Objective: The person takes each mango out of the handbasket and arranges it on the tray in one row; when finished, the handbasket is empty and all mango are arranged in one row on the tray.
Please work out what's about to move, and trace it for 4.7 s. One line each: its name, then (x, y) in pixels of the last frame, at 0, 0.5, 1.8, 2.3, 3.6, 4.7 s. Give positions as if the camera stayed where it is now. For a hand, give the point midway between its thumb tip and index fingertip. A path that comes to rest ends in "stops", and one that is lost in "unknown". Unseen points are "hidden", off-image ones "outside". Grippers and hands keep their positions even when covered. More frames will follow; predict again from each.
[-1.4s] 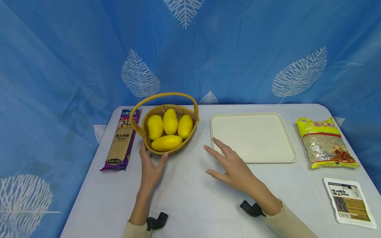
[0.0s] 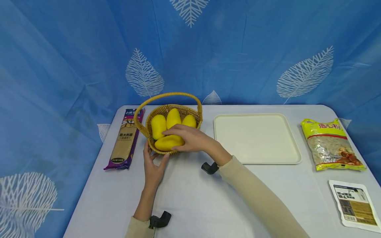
yellow mango: (169, 143) (169, 143) (168, 138) (168, 136) (216, 126) (224, 133)
right hand: (168, 143) (169, 145) (170, 143) (171, 141) (221, 133) (229, 134)

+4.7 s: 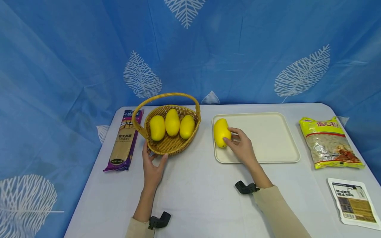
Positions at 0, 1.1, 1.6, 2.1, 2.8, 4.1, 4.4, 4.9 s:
right hand: (228, 134) (229, 129) (202, 127) (180, 129) (179, 131) (182, 132) (183, 132) (186, 133)

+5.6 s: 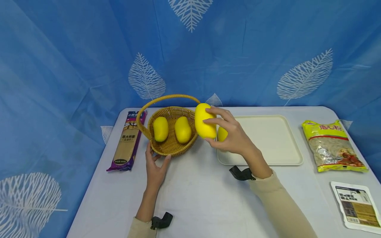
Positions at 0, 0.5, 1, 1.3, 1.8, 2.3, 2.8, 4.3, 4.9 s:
yellow mango: (205, 122) (230, 118) (245, 124) (247, 127) (247, 131) (245, 135) (245, 136) (249, 136) (249, 136)
right hand: (207, 131) (232, 127) (247, 132) (250, 134) (249, 139) (246, 141) (245, 142) (239, 138) (216, 136)

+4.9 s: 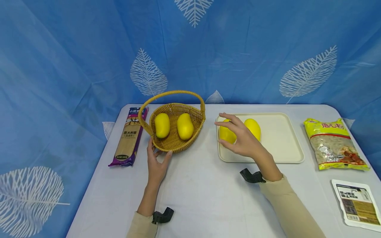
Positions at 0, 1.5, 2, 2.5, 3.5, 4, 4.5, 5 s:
yellow mango: (185, 126) (183, 126) (183, 126) (183, 126) (183, 124) (184, 122) (191, 123) (213, 119)
right hand: (218, 133) (178, 131) (178, 132) (179, 131) (180, 131) (181, 129) (190, 133) (212, 131)

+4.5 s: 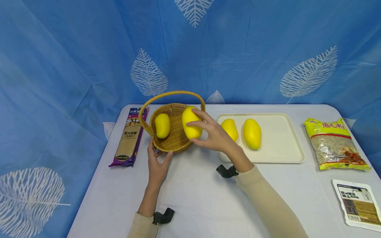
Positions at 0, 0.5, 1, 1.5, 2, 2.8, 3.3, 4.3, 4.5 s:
yellow mango: (192, 123) (213, 119) (251, 119) (270, 127) (273, 134) (269, 135) stops
right hand: (190, 133) (212, 131) (251, 128) (269, 135) (271, 140) (267, 140) (267, 140) (250, 131) (231, 131)

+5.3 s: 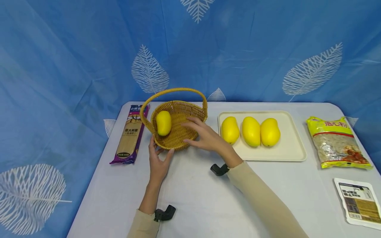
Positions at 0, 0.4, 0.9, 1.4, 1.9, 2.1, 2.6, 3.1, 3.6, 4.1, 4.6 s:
yellow mango: (164, 123) (164, 123) (163, 123) (164, 123) (164, 123) (164, 123) (168, 124) (177, 127) (195, 123) (229, 115) (268, 114)
right hand: (184, 133) (170, 127) (160, 129) (161, 131) (162, 130) (162, 130) (167, 134) (177, 138) (196, 136) (230, 127) (268, 125)

